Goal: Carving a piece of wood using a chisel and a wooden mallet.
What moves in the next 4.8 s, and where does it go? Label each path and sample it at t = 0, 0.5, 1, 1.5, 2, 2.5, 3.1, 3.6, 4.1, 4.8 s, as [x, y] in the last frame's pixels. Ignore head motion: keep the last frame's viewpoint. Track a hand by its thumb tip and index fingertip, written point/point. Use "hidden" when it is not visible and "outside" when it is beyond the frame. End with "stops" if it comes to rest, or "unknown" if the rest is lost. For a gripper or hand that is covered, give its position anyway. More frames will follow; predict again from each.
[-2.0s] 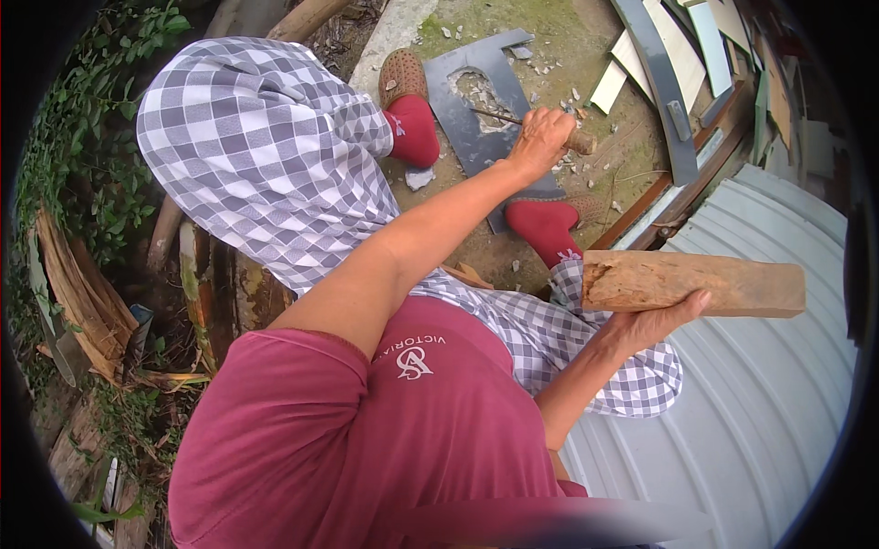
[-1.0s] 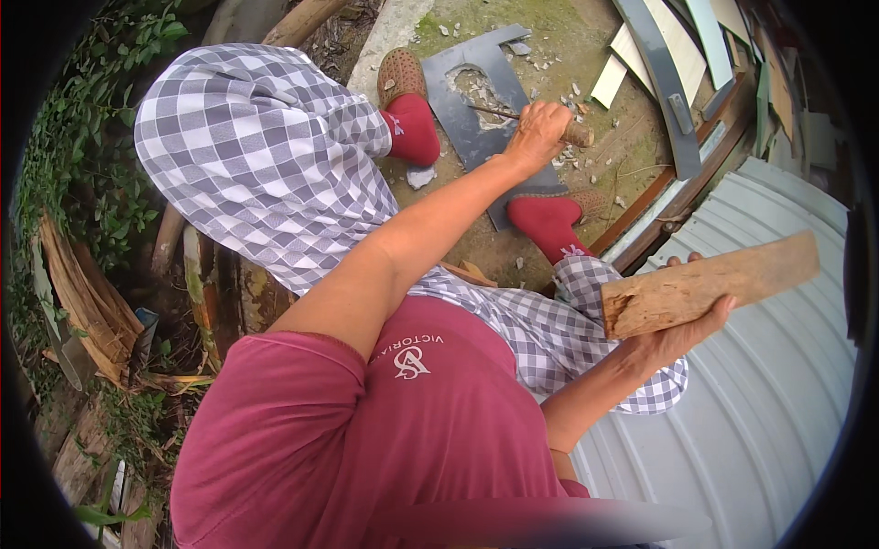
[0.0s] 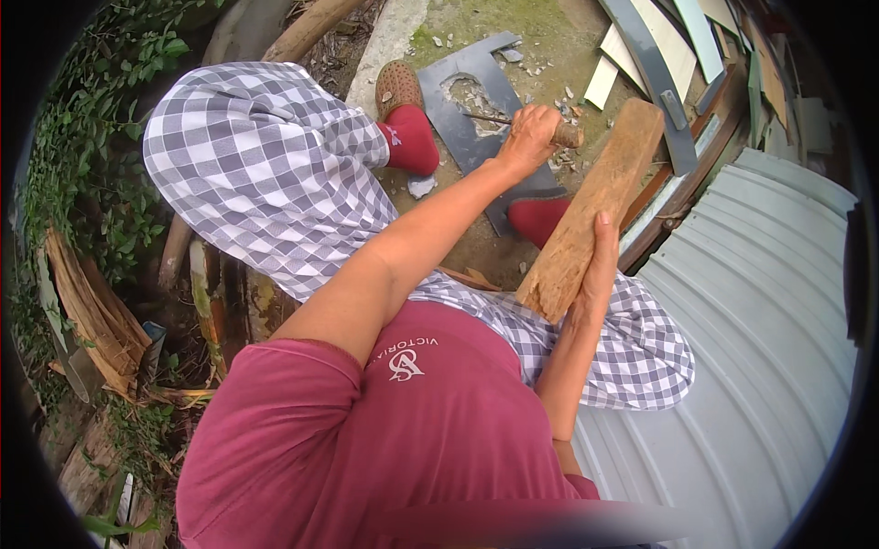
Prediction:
wooden-handled chisel: [563, 135] [551, 134] [562, 136] [560, 136] [559, 136] [558, 139] [549, 150] [514, 209] [546, 179] [546, 167]
wooden block mallet: [592, 207] [555, 198] [573, 197] [687, 238] [716, 262] [586, 210] [582, 216] stops
left hand: [556, 140]/[556, 122] [553, 145]/[554, 127] [558, 143]/[557, 126] [556, 142]/[556, 125] [553, 141]/[553, 127] [549, 144]/[551, 130] [541, 152]/[545, 137] [510, 198]/[517, 196] [534, 179]/[545, 169] [534, 168]/[544, 156]
right hand: [606, 219]/[596, 206] [547, 206]/[553, 193] [599, 209]/[605, 202] [672, 240]/[663, 221] [720, 264]/[702, 234] [601, 206]/[580, 198] [602, 210]/[575, 203] stops

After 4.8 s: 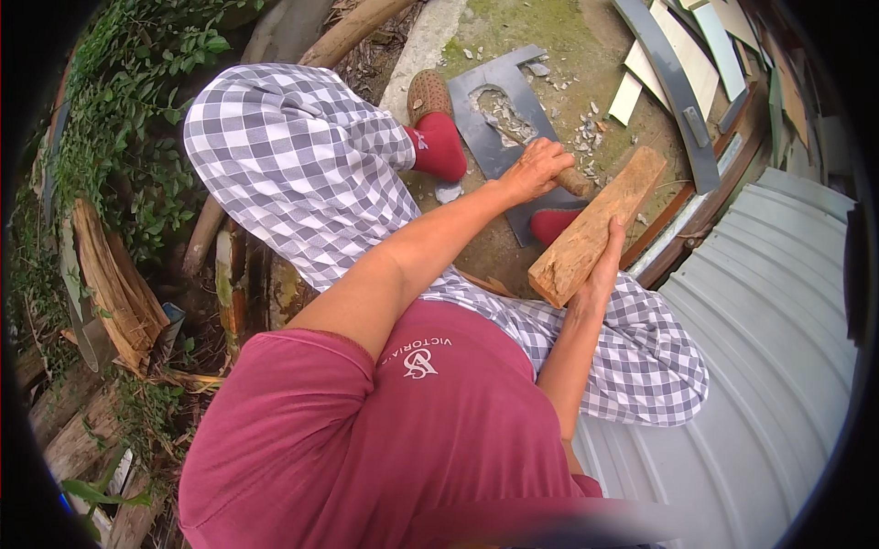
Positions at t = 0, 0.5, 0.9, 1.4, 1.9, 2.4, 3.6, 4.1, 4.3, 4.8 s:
wooden-handled chisel: [570, 178] [567, 137] [569, 137] [552, 118] [560, 133] [541, 206] [554, 147] [576, 153] [580, 164] [577, 152]
wooden block mallet: [599, 225] [600, 226] [605, 215] [565, 190] [576, 200] [606, 204] [597, 201] [598, 203] stops
left hand: [559, 179]/[568, 167] [564, 151]/[571, 132] [562, 155]/[568, 135] [557, 141]/[560, 121] [558, 149]/[555, 131] [534, 203]/[540, 196] [556, 152]/[555, 136] [580, 161]/[579, 140] [584, 170]/[581, 149] [580, 161]/[577, 141]
right hand: [620, 217]/[592, 212] [623, 219]/[595, 213] [620, 219]/[601, 208] [580, 205]/[578, 193] [575, 207]/[577, 197] [618, 210]/[606, 200] [605, 205]/[598, 196] [607, 207]/[600, 197] [614, 207]/[602, 199] [615, 207]/[602, 200]

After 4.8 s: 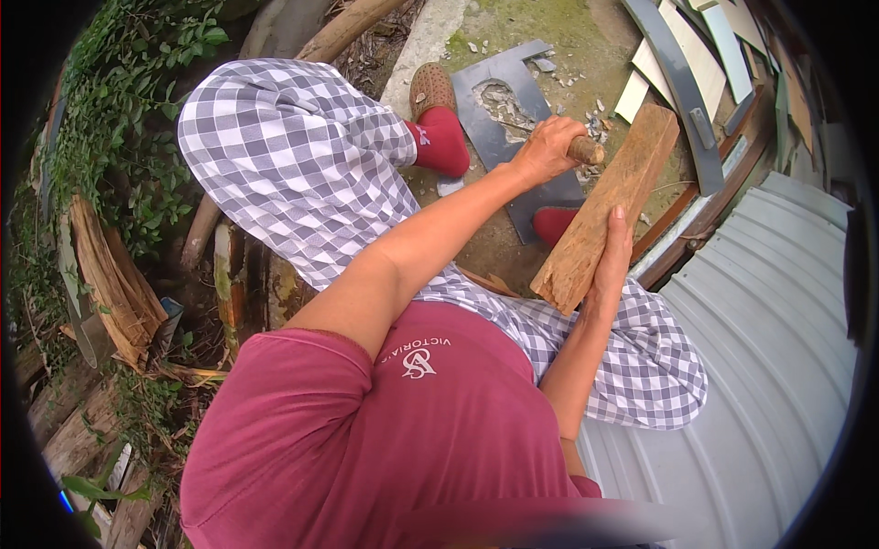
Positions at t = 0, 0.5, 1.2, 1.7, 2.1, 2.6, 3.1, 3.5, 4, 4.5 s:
wooden block mallet: [606, 207] [604, 208] [615, 203] [615, 193] [588, 205] [590, 203] [596, 199] [770, 277] [720, 231] [614, 216]
left hand: [585, 159]/[582, 139] [586, 158]/[584, 140] [585, 150]/[582, 134] [589, 152]/[582, 138] [585, 155]/[578, 140] [588, 148]/[580, 134] [590, 148]/[583, 134] [587, 147]/[579, 133] stops
right hand: [620, 208]/[606, 199] [618, 208]/[604, 199] [630, 212]/[617, 199] [627, 210]/[621, 195] [605, 213]/[594, 202] [598, 210]/[586, 200] [633, 210]/[625, 203] [785, 286]/[755, 246] [740, 246]/[714, 224] [638, 215]/[616, 208]

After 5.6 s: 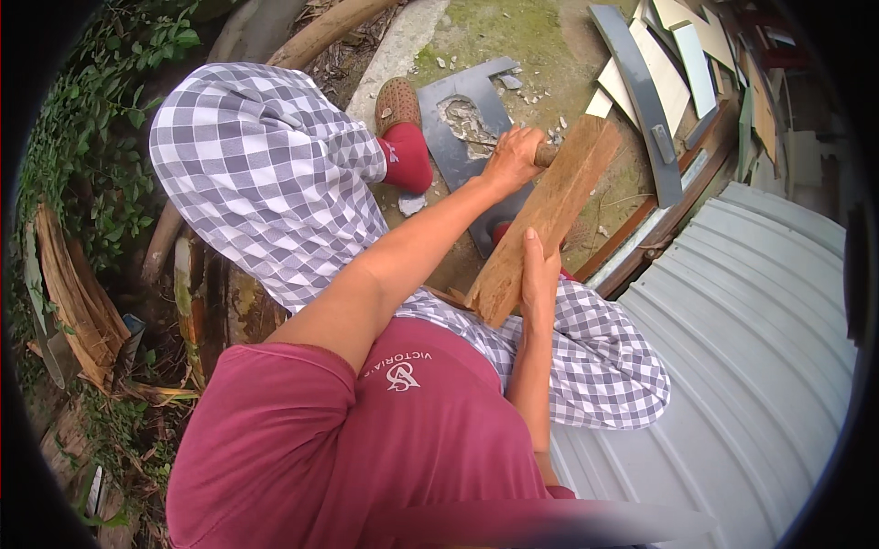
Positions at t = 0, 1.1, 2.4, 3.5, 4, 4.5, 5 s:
wooden-handled chisel: [544, 155] [540, 162] [397, 49] [439, 74] [395, 40] [392, 58] [395, 68]
wooden block mallet: [544, 218] [610, 240] [590, 233] [481, 53] [575, 18] [582, 69] [563, 81]
left hand: [552, 158]/[542, 142] [540, 166]/[534, 152] [427, 44]/[391, 43] [458, 69]/[427, 67] [419, 42]/[383, 46] [417, 54]/[378, 54] [416, 62]/[379, 67]
right hand: [538, 223]/[541, 212] [611, 252]/[607, 238] [595, 241]/[585, 230] [497, 64]/[479, 2] unknown

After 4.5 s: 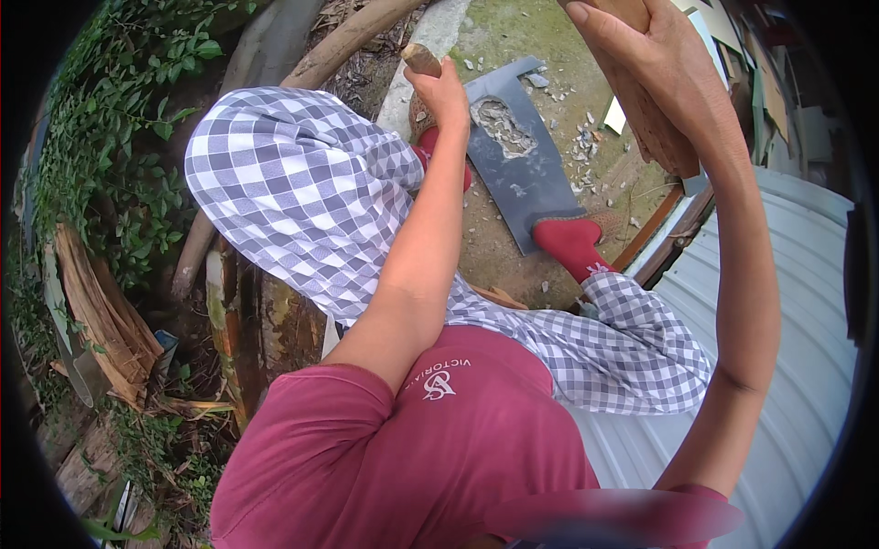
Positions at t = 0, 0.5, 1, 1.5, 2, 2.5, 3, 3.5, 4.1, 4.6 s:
wooden-handled chisel: [424, 63] [428, 73] [435, 74] [436, 76] [429, 79] [421, 72] [430, 54] [485, 69] [470, 74] [468, 77]
wooden block mallet: [636, 82] [620, 94] [614, 52] [607, 19] [594, 26] [583, 32] [573, 260] [545, 279] [654, 126] [618, 76]
left hand: [450, 59]/[409, 60] [450, 67]/[411, 73] [455, 67]/[417, 71] [457, 70]/[417, 74] [449, 72]/[413, 77] [443, 63]/[407, 68] [457, 52]/[417, 48] [513, 75]/[473, 58] [491, 74]/[452, 64] [488, 77]/[449, 70]
right hand: [584, 17]/outside [500, 1]/outside outside outside [498, 21]/outside [573, 74]/[577, 19] [574, 271]/[573, 249] [549, 275]/[541, 265] [613, 147]/[659, 60] [569, 79]/[567, 7]

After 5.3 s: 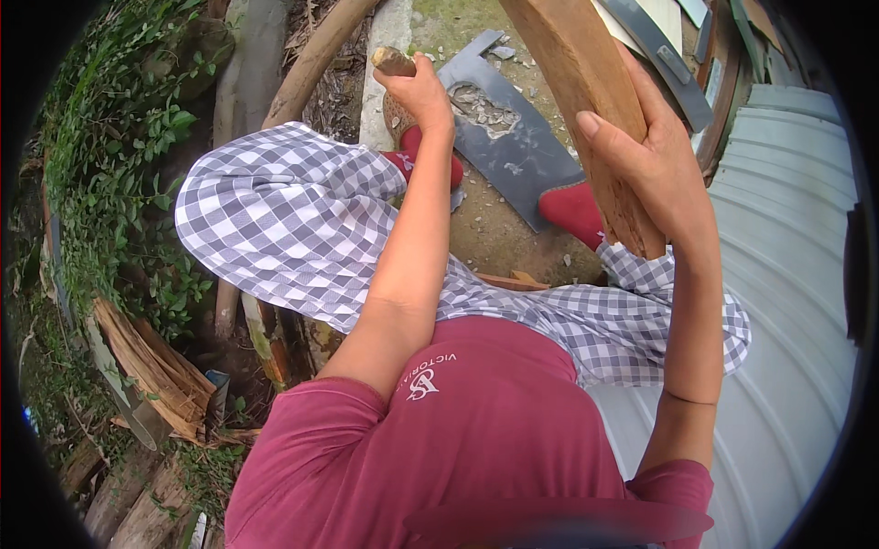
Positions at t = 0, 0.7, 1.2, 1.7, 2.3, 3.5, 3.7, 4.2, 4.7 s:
wooden-handled chisel: [397, 65] [410, 64] [406, 68] [411, 65] [413, 64] [418, 63] [410, 67] stops
wooden block mallet: [593, 103] [557, 260] [566, 265] stops
left hand: [418, 55]/[379, 61] [433, 54]/[401, 59] [436, 56]/[400, 56] [433, 55]/[399, 57] [436, 57]/[399, 58] [441, 56]/[406, 55] [432, 59]/[398, 59] stops
right hand: [588, 123]/[596, 50] [554, 253]/[567, 223] [648, 342]/[646, 303] [654, 548]/outside [659, 509]/[700, 499] [642, 538]/[691, 545] outside [663, 522]/[717, 518] [677, 547]/outside

